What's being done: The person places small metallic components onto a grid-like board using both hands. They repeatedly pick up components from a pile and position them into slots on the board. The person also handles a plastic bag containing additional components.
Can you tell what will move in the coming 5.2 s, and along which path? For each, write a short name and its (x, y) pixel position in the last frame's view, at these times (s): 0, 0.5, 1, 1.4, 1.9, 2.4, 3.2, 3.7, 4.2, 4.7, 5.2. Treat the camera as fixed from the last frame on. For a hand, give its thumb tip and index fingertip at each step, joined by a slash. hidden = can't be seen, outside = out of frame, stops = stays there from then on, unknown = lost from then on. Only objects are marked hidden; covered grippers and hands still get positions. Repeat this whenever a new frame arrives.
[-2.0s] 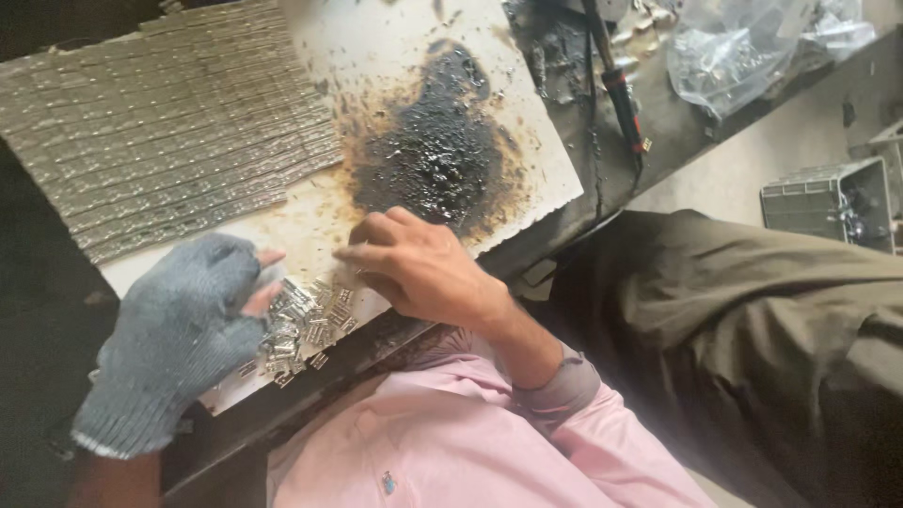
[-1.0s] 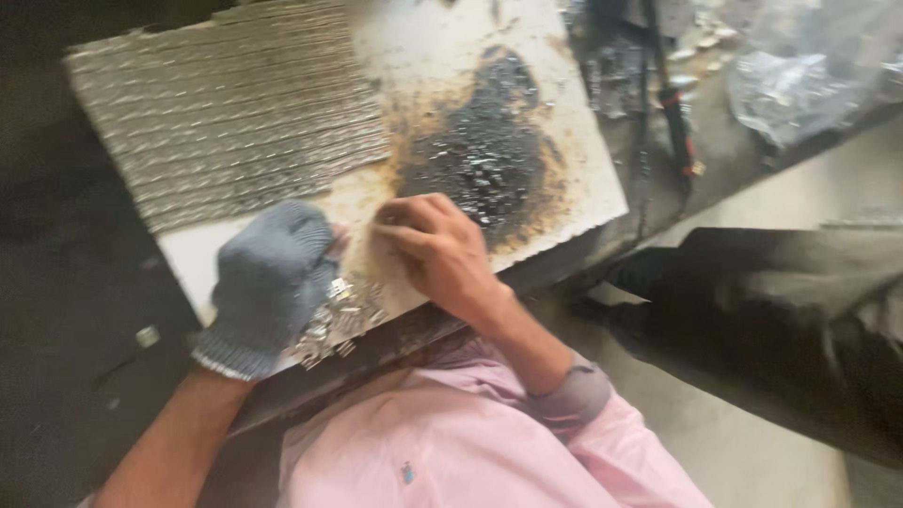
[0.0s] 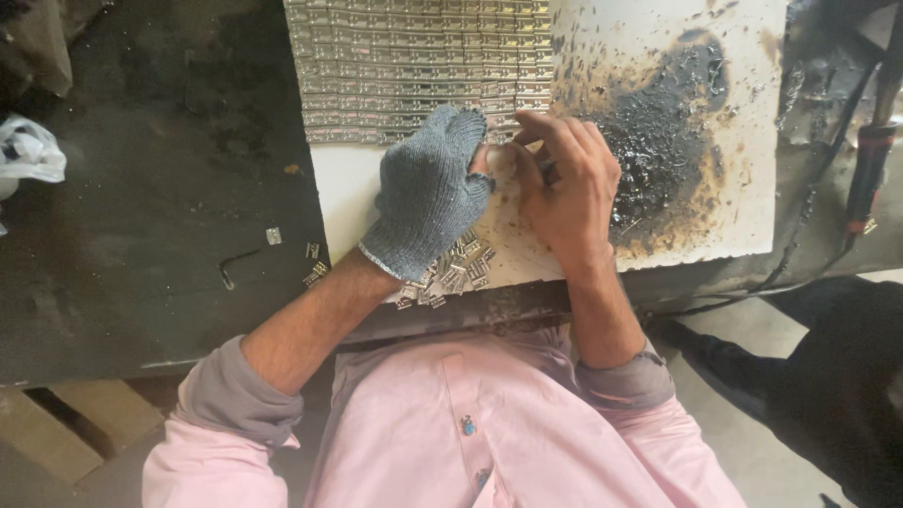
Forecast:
small metal clip: hidden hidden (482, 182) (517, 175) (532, 133) (535, 130) hidden hidden hidden hidden hidden
small metal clip: hidden (481, 247) (509, 198) (531, 182) hidden hidden hidden hidden hidden hidden hidden
left hand: (483, 147)/(478, 132) (439, 231)/(450, 218) (468, 206)/(468, 186) (518, 194)/(508, 168) (528, 148)/(513, 135) (534, 155)/(528, 126) (204, 54)/outside (239, 52)/outside (218, 54)/outside (267, 66)/outside (278, 69)/outside
right hand: (521, 147)/(523, 114) (497, 269)/(487, 250) (521, 214)/(519, 199) (538, 199)/(548, 165) (548, 155)/(543, 125) (546, 144)/(550, 119) (516, 140)/(551, 97) (507, 147)/(557, 92) (403, 161)/(433, 38) (384, 149)/(396, 20) (390, 156)/(404, 23)

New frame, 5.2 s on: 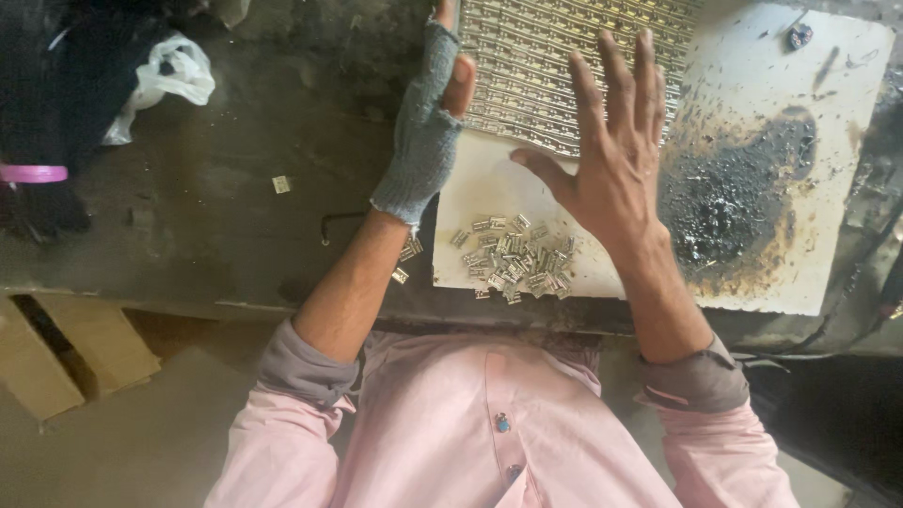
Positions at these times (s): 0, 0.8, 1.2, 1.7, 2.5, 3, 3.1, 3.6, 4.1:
small metal clip: hidden hidden (568, 248) (549, 221) (516, 195) (514, 183) (514, 181) (476, 144) (471, 136)
left hand: (474, 54)/outside (497, 69)/outside (463, 57)/outside (478, 226)/(478, 217) (482, 235)/(465, 215) (461, 208)/(462, 188) (466, 205)/(461, 188) (463, 158)/(457, 133) (464, 139)/(448, 114)
right hand: (510, 156)/(574, 43) (590, 196)/(631, 145) (580, 250)/(576, 237) (566, 236)/(551, 213) (535, 197)/(524, 188) (529, 197)/(524, 186) (526, 191)/(520, 178) (493, 155)/(494, 129) (485, 144)/(493, 118)

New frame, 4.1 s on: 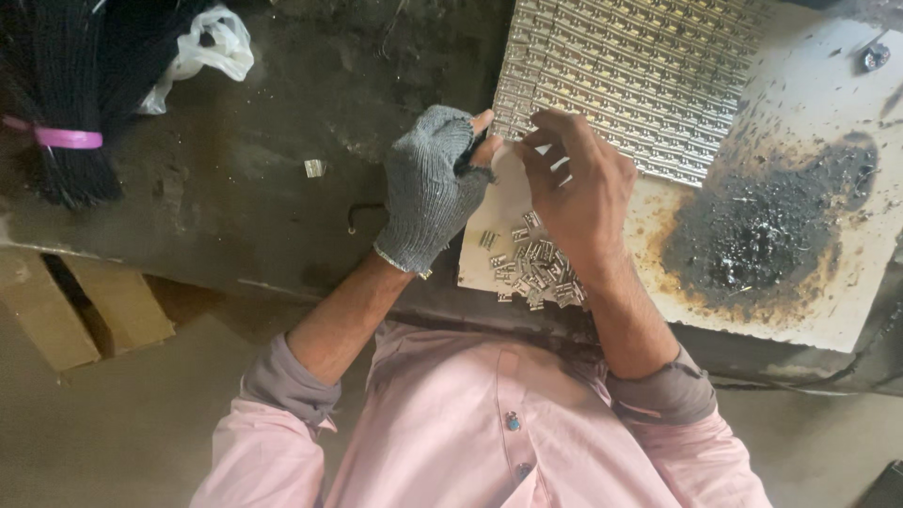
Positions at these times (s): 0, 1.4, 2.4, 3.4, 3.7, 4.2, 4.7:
small metal clip: hidden hidden (577, 188) (576, 162) (573, 161) hidden hidden
small metal clip: hidden hidden hidden hidden hidden (589, 205) (599, 186)
left hand: (503, 138)/(489, 110) (524, 181)/(524, 155) (529, 213)/(532, 201) (561, 184)/(552, 163) (534, 220)/(539, 203) (571, 210)/(583, 185) (587, 205)/(585, 180)
right hand: (524, 145)/(536, 119) (554, 173)/(548, 156) (590, 196)/(588, 189) (591, 177)/(591, 161) (591, 204)/(579, 192) (613, 219)/(606, 197) (609, 196)/(610, 185)

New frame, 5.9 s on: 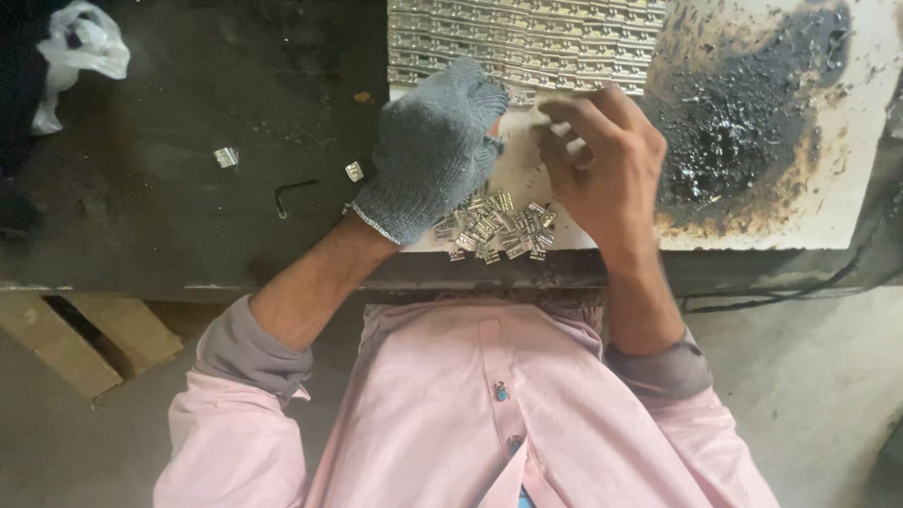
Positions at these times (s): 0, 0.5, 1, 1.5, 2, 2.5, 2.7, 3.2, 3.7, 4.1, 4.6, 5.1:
small metal clip: hidden hidden hidden hidden (541, 134) (569, 119) (554, 104) (555, 101) hidden hidden hidden hidden
left hand: (498, 118)/(489, 107) (486, 202)/(479, 173) (512, 175)/(498, 160) (511, 148)/(518, 121) (529, 152)/(531, 118) (539, 153)/(540, 129) (534, 146)/(535, 114) (484, 195)/(489, 171) (545, 163)/(548, 139) (561, 179)/(558, 150) (563, 161)/(568, 149) (571, 171)/(564, 144)
right hand: (543, 126)/(543, 110) (556, 170)/(556, 142) (539, 181)/(534, 168) (559, 151)/(554, 141) (583, 149)/(574, 131) (587, 140)/(583, 118) (581, 131)/(574, 109) (557, 176)/(544, 151) (595, 168)/(591, 143) (594, 177)/(586, 152) (600, 192)/(598, 179) (624, 156)/(618, 132)

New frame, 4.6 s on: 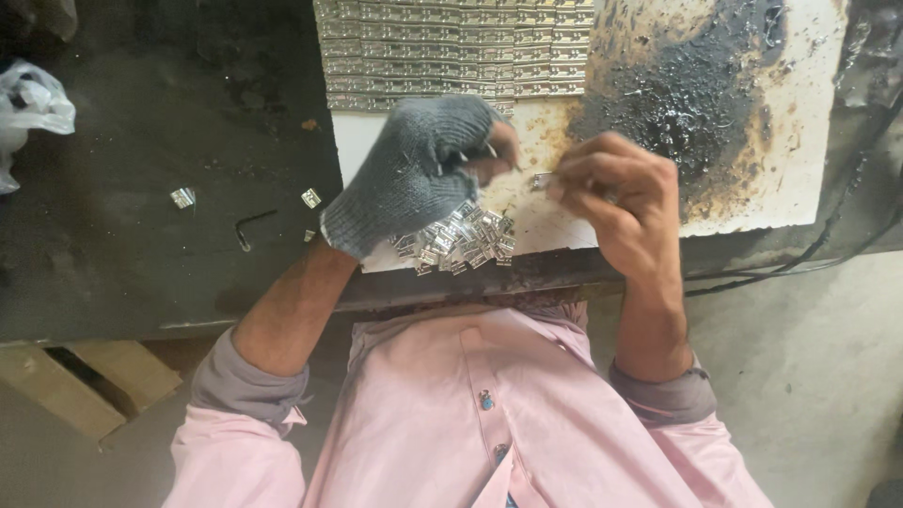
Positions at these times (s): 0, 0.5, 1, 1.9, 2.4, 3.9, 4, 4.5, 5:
small metal clip: (540, 182) (543, 180) (543, 180) (552, 157) (568, 152) hidden hidden hidden hidden
small metal clip: hidden (553, 141) (538, 104) (532, 106) hidden hidden hidden hidden hidden
small metal clip: hidden hidden hidden hidden hidden (484, 198) (485, 194) (427, 154) (348, 151)
left hand: (508, 168)/(512, 155) (526, 173)/(515, 148) (520, 132)/(515, 109) (508, 179)/(512, 161) (525, 175)/(527, 162) (462, 213)/(447, 192) (451, 203)/(440, 181) (401, 164)/(393, 155) (355, 156)/(343, 139)
right hand: (556, 192)/(552, 179) (574, 154)/(564, 131) (560, 119)/(550, 98) (562, 157)/(560, 146) (581, 145)/(578, 137) (503, 202)/(491, 187) (504, 202)/(497, 186) (450, 150)/(436, 140) (398, 158)/(388, 147)

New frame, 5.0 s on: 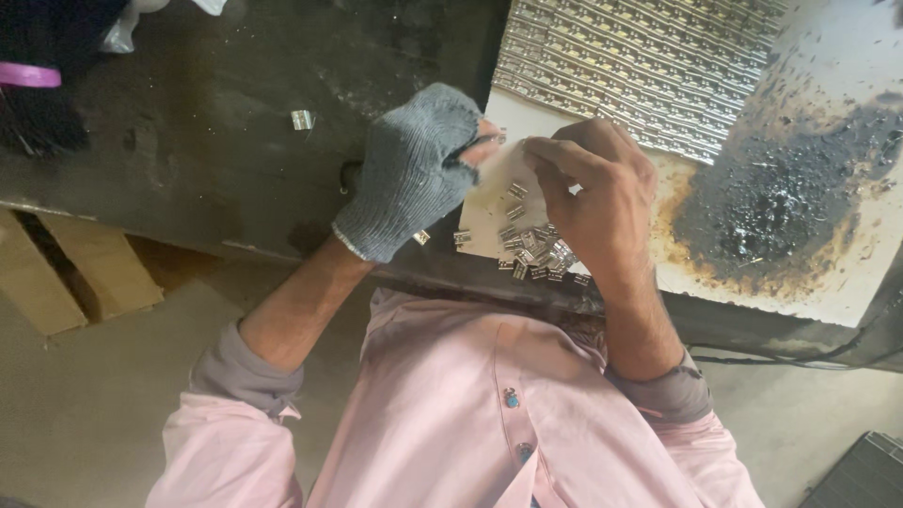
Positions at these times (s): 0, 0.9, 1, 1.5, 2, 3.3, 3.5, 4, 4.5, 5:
small metal clip: (499, 137) (506, 103) (506, 103) (506, 103) hidden hidden hidden hidden hidden hidden
left hand: (497, 143)/(492, 124) (491, 109)/(477, 74) (466, 115)/(456, 87) (467, 193)/(460, 175) (534, 153)/(527, 129) (541, 191)/(556, 148) (554, 171)/(556, 135) (530, 217)/(526, 193) (570, 194)/(579, 164) (582, 175)/(588, 150)
right hand: (535, 158)/(532, 145) (527, 195)/(518, 172) (531, 201)/(520, 185) (555, 186)/(551, 169) (568, 139)/(560, 124) (589, 172)/(587, 152) (594, 155)/(589, 131) (579, 213)/(570, 198) (615, 185)/(610, 170) (620, 167)/(618, 154)

